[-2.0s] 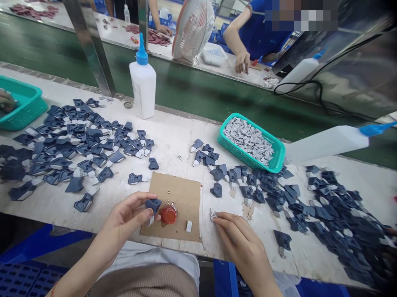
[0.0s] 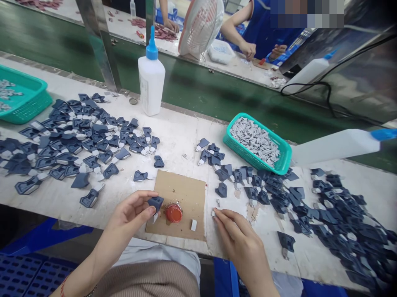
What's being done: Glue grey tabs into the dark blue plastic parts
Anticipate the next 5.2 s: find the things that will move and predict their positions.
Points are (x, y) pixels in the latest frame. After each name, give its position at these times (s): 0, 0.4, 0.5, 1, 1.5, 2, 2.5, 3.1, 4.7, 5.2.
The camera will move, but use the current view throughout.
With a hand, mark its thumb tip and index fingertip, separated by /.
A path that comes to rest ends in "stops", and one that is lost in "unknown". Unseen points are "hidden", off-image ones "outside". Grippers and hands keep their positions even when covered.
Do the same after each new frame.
dark blue plastic part: (156, 204) (157, 207) (157, 208) (161, 215) (165, 228) (170, 240) (172, 242) (137, 205) (140, 193) (134, 192)
small grey tab: (213, 214) (183, 217) (177, 215) (176, 212) (191, 225) (179, 240) (179, 247) hidden hidden hidden
left hand: (156, 203)/(157, 196) (159, 210)/(158, 195) (158, 211)/(158, 198) (162, 219)/(159, 204) (166, 216)/(168, 213) (173, 224)/(177, 229) (180, 227)/(185, 242) (145, 204)/(150, 204) (145, 197)/(148, 193) (189, 191)/(198, 191)
right hand: (220, 221)/(213, 211) (190, 222)/(183, 216) (183, 218)/(176, 215) (180, 216)/(173, 217) (195, 223)/(191, 221) (184, 239)/(175, 238) (178, 244)/(179, 235) (220, 205)/(218, 200) unknown

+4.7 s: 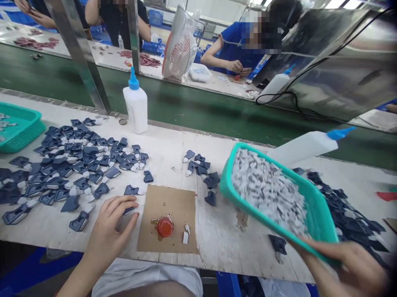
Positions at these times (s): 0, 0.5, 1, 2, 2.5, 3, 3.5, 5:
dark blue plastic part: (129, 210) (117, 206) stops
dark blue plastic part: hidden (214, 184) (217, 183) (176, 183) (154, 196) (146, 214) (146, 224) (139, 231)
small grey tab: hidden hidden hidden hidden hidden (238, 232) (238, 233) (160, 226)
left hand: (134, 213)/(137, 208) (174, 203)/(182, 202) (215, 197)/(218, 197) (182, 188)/(178, 185) (155, 194)/(153, 180) (143, 211)/(144, 194) (145, 218)/(146, 207) (139, 228)/(140, 221)

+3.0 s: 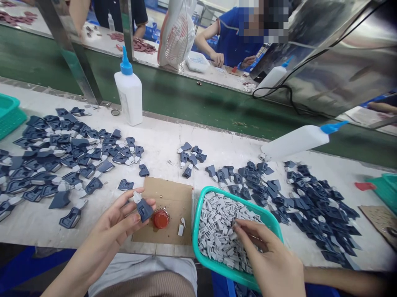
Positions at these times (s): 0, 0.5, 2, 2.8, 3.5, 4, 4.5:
dark blue plastic part: (143, 208) (143, 218) (136, 225) (144, 221) (155, 231) (156, 229) (124, 201)
small grey tab: (234, 223) (234, 223) (158, 219) (158, 219) (161, 234) (158, 236) hidden
left hand: (140, 206)/(140, 187) (141, 212)/(142, 201) (136, 223)/(137, 215) (144, 222)/(144, 215) (159, 233)/(162, 223) (165, 233)/(164, 213) (132, 202)/(133, 189)
right hand: (237, 224)/(236, 224) (242, 228)/(234, 224) (164, 222)/(156, 220) (165, 221)/(157, 221) (160, 233)/(160, 233) (186, 235)/(177, 235) (219, 217)/(216, 216)

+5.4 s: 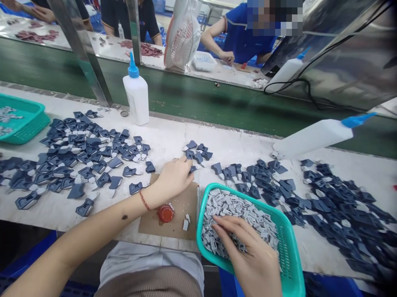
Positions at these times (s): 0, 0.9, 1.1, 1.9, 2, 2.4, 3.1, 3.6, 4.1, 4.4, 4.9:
dark blue plastic part: (192, 169) (146, 200) (141, 203) (152, 211) (152, 212) (162, 216) (167, 225) (161, 224) (128, 201) (128, 202) hidden
small grey tab: (214, 220) (169, 216) (165, 212) (162, 211) (163, 212) (172, 216) (171, 229) (165, 231) (129, 208) hidden hidden
left hand: (192, 173)/(192, 170) (144, 195)/(143, 198) (139, 201)/(141, 191) (151, 212)/(151, 207) (152, 212)/(151, 207) (163, 218)/(162, 211) (167, 227)/(172, 215) (172, 239)/(173, 212) (133, 204)/(133, 190) (131, 205)/(137, 192) (182, 169)/(184, 163)
right hand: (220, 226)/(214, 222) (175, 218)/(167, 215) (169, 212)/(163, 214) (166, 208)/(160, 217) (167, 210)/(161, 217) (172, 213)/(172, 211) (165, 232)/(174, 227) (168, 234)/(171, 235) (221, 213)/(213, 207) (218, 213)/(213, 215) (219, 214)/(216, 218)

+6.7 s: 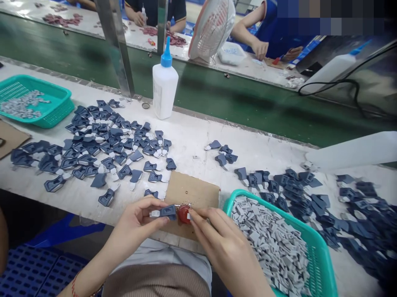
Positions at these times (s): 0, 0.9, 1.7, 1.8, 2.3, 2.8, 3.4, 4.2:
dark blue plastic part: (166, 212) (173, 216) (182, 219) (182, 220) (186, 224) (182, 230) (160, 201) hidden
small grey tab: (189, 216) (186, 216) (190, 222) (190, 223) (192, 227) (188, 238) hidden hidden
left hand: (168, 217)/(168, 208) (175, 219)/(175, 212) (184, 225)/(188, 213) (185, 225)/(190, 214) (187, 228)/(193, 214) (198, 244)/(199, 215) (160, 205)/(170, 190) (193, 166)/(199, 160)
right hand: (200, 223)/(187, 214) (195, 222)/(186, 216) (194, 224)/(185, 223) (194, 225)/(184, 221) (196, 227)/(188, 228) (199, 240)/(192, 238) (245, 214)/(240, 209) (252, 223)/(243, 217)

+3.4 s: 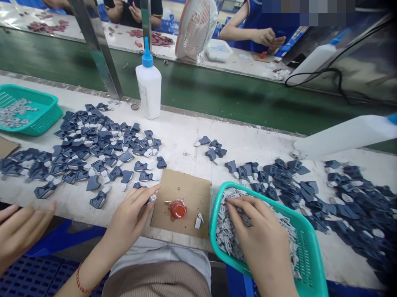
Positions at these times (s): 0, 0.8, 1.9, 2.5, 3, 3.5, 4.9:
dark blue plastic part: (151, 199) hidden hidden hidden (134, 186) stops
dark blue plastic part: (203, 141) (203, 141) (180, 185) (157, 180) (158, 193) (160, 197) (155, 208)
small grey tab: hidden hidden (241, 227) (219, 223) (219, 226) (235, 218) (178, 211)
left hand: (151, 202)/(160, 187) (180, 162)/(187, 156) (179, 183)/(187, 176) (155, 182)/(162, 173) (156, 192)/(162, 184) (159, 194)/(163, 187) (162, 212)/(154, 203)
right hand: (231, 204)/(228, 200) (238, 212)/(231, 207) (248, 236)/(241, 226) (230, 231)/(223, 219) (223, 226)/(219, 224) (239, 217)/(236, 218) (184, 212)/(177, 213)

